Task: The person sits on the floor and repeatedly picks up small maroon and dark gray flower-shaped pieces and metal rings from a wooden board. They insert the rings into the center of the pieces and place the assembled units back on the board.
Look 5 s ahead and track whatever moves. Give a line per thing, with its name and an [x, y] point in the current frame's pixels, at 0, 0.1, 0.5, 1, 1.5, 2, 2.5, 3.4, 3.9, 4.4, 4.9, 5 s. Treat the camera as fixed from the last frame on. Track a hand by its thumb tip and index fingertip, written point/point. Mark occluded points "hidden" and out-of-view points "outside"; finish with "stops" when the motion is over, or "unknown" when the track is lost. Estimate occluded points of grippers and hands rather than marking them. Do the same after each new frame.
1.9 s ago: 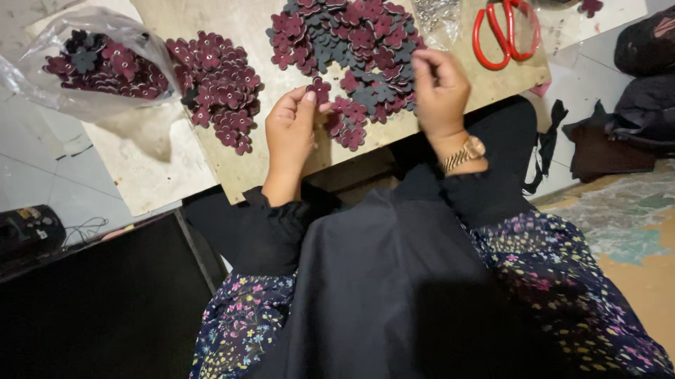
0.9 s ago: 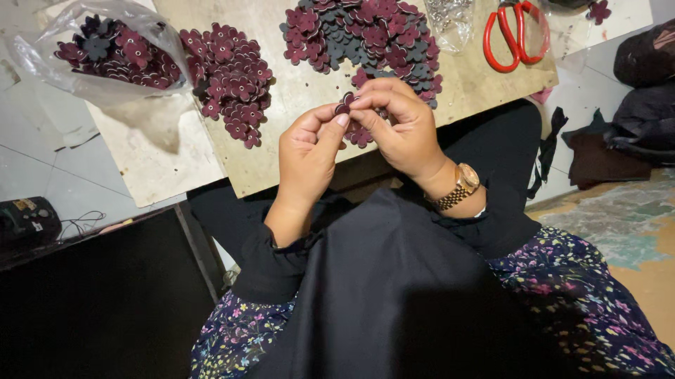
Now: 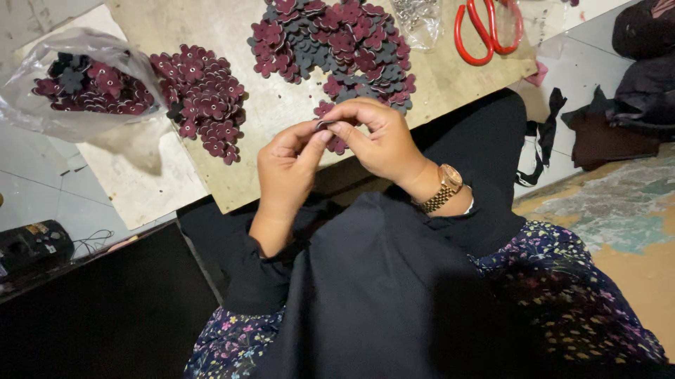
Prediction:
maroon flower piece: [323, 125] [314, 125] [211, 104] hidden hidden hidden hidden hidden hidden hidden hidden hidden
maroon flower piece: hidden hidden hidden hidden hidden hidden hidden [338, 97] [338, 106] [209, 84] hidden hidden
left hand: [324, 136]/[325, 124] [313, 133]/[313, 124] [219, 108]/[212, 101] [293, 116]/[285, 114] [340, 91]/[326, 80] [321, 97]/[313, 90] [319, 105]/[316, 100] [330, 111]/[334, 103] [333, 121]/[337, 110] [225, 85]/[200, 70] [338, 109]/[334, 91] [337, 108]/[333, 87]
right hand: [336, 125]/[329, 118] [339, 127]/[328, 119] [426, 31]/[421, 18] [418, 26]/[419, 22] [421, 42]/[426, 40] [427, 52]/[430, 45] [425, 56]/[427, 51] [346, 110]/[344, 105] [344, 114]/[345, 96] [427, 28]/[426, 20] [430, 18]/[432, 11] [431, 16]/[434, 14]

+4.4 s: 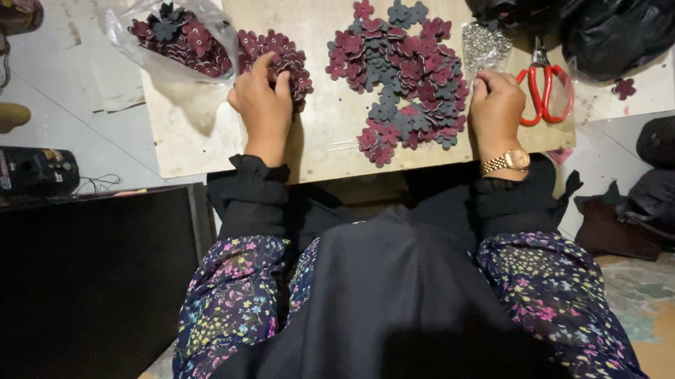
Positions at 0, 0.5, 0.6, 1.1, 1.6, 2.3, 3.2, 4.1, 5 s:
maroon flower piece: hidden hidden hidden [355, 96] [377, 119] [362, 122] [349, 133] hidden hidden
left hand: [287, 75]/[271, 55] [380, 126]/[382, 109] [379, 125]/[381, 105] [353, 101]/[355, 94] [370, 133]/[369, 112] [353, 129]/[359, 123] [343, 138]/[344, 130] [323, 97]/[320, 81] [363, 95]/[364, 92]
right hand: [479, 80]/[480, 73] [485, 72]/[488, 67] [486, 71]/[489, 70] [482, 94]/[488, 93] [385, 111]/[385, 107] [367, 131]/[369, 124] [359, 133]/[357, 127] [465, 79]/[468, 73] [461, 72]/[467, 74]

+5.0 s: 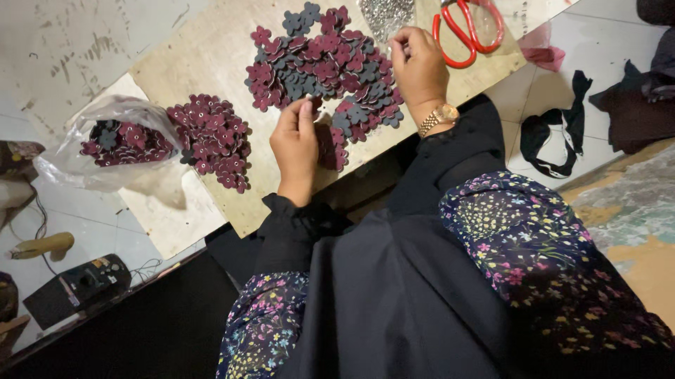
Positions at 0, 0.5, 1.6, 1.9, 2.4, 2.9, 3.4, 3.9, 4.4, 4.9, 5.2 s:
maroon flower piece: [313, 103] [315, 111] [317, 117] [320, 121] [326, 129] [282, 135] [210, 132] hidden hidden hidden hidden
maroon flower piece: hidden hidden hidden hidden hidden hidden hidden hidden [300, 105] [329, 110] [335, 110]
left hand: [308, 108]/[309, 104] [310, 117]/[305, 107] [315, 126]/[322, 120] [317, 131]/[324, 124] [323, 143]/[326, 133] [280, 140]/[279, 133] [225, 128]/[200, 118] [311, 120]/[299, 107] [298, 112]/[295, 101] [321, 122]/[325, 114] [329, 123]/[333, 113]
right hand: [392, 42]/[399, 41] [402, 40]/[401, 31] [327, 126]/[324, 119] [330, 129]/[331, 123] [332, 133]/[335, 117] [372, 78]/[368, 73] [404, 48]/[403, 42] [411, 44]/[411, 37] [408, 50]/[408, 41] [340, 119]/[339, 111] [343, 121]/[342, 115]

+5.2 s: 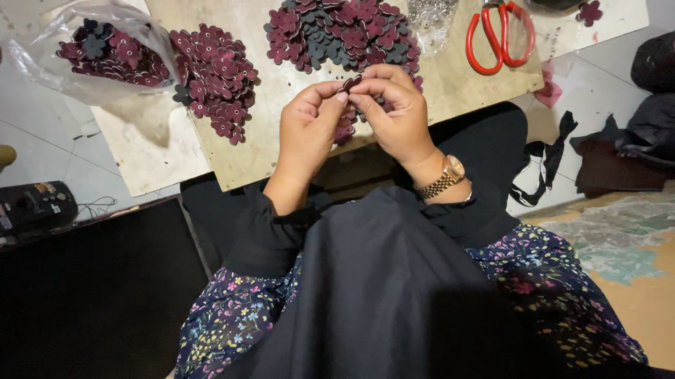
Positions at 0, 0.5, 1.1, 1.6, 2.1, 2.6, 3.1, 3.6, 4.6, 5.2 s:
maroon flower piece: [350, 84] [349, 96] [221, 81] hidden hidden hidden hidden hidden hidden hidden
maroon flower piece: hidden hidden hidden hidden hidden [346, 77] [350, 86] [352, 82] [332, 106] hidden
left hand: [341, 96]/[347, 87] [341, 108]/[345, 100] [230, 86]/[217, 71] [353, 98]/[348, 85] [373, 90]/[369, 84] [339, 84]/[343, 79] [340, 89]/[347, 87] [342, 88]/[348, 91] [322, 112]/[324, 105] [255, 87]/[243, 70]
right hand: [357, 97]/[357, 91] [356, 103]/[357, 91] [420, 29]/[423, 21] [423, 24]/[427, 21] [428, 27]/[432, 21] [367, 93]/[356, 76] [364, 85]/[363, 76] [363, 93]/[362, 83] [362, 101]/[360, 91] [413, 28]/[415, 23]

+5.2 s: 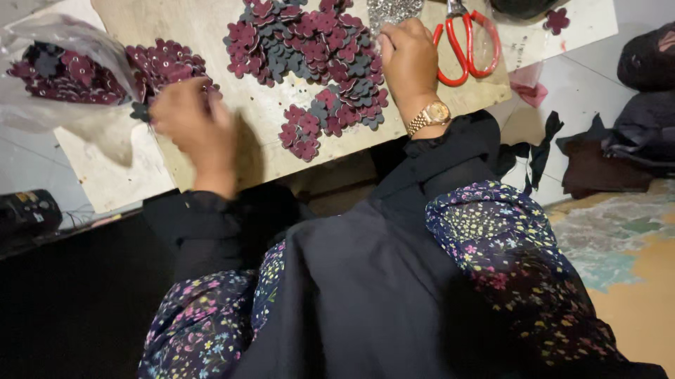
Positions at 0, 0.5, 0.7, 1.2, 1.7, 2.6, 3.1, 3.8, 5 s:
maroon flower piece: hidden hidden hidden hidden hidden [320, 95] [330, 101] [568, 12] [559, 18]
left hand: [222, 100]/[207, 84] [331, 126]/[313, 101] [330, 124]/[316, 107] [333, 129]/[312, 105] [320, 118]/[315, 112] [320, 109]/[316, 88] [317, 115]/[318, 109] [274, 118]/[271, 111] [308, 99]/[306, 92]
right hand: [383, 37]/[384, 32] [385, 38]/[391, 27] [387, 38]/[392, 28] [397, 39]/[391, 23] [393, 31]/[393, 24] [339, 82]/[338, 80] [355, 92]/[346, 86] outside [364, 82]/[362, 81]

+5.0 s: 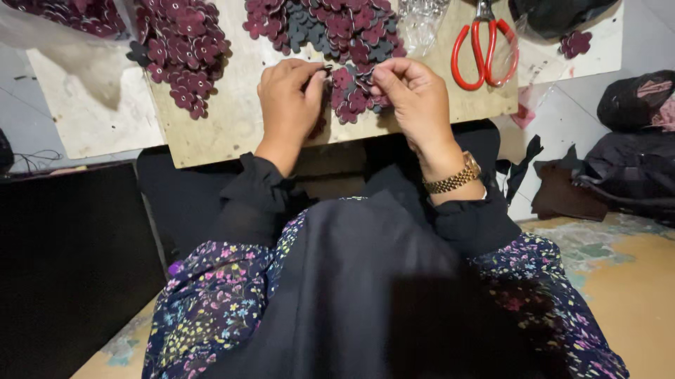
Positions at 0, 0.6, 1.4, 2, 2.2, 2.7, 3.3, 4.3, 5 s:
maroon flower piece: [326, 69] [333, 78] [342, 97] [352, 104] [307, 95] [181, 39] hidden hidden hidden
maroon flower piece: hidden hidden hidden hidden hidden hidden [299, 106] [323, 87] [293, 91]
left hand: [319, 78]/[318, 70] [328, 92]/[335, 85] [335, 107]/[342, 103] [345, 114]/[346, 106] [306, 98]/[308, 93] [187, 38]/[172, 22] [306, 112]/[293, 95] [321, 100]/[323, 90] [282, 95]/[284, 86]
right hand: [380, 71]/[377, 69] [340, 92]/[338, 85] [352, 105]/[353, 90] [351, 106]/[356, 93] [376, 82]/[374, 73] [417, 26]/[420, 17] [425, 26]/[431, 21] [333, 99]/[330, 90] [376, 67]/[372, 57]

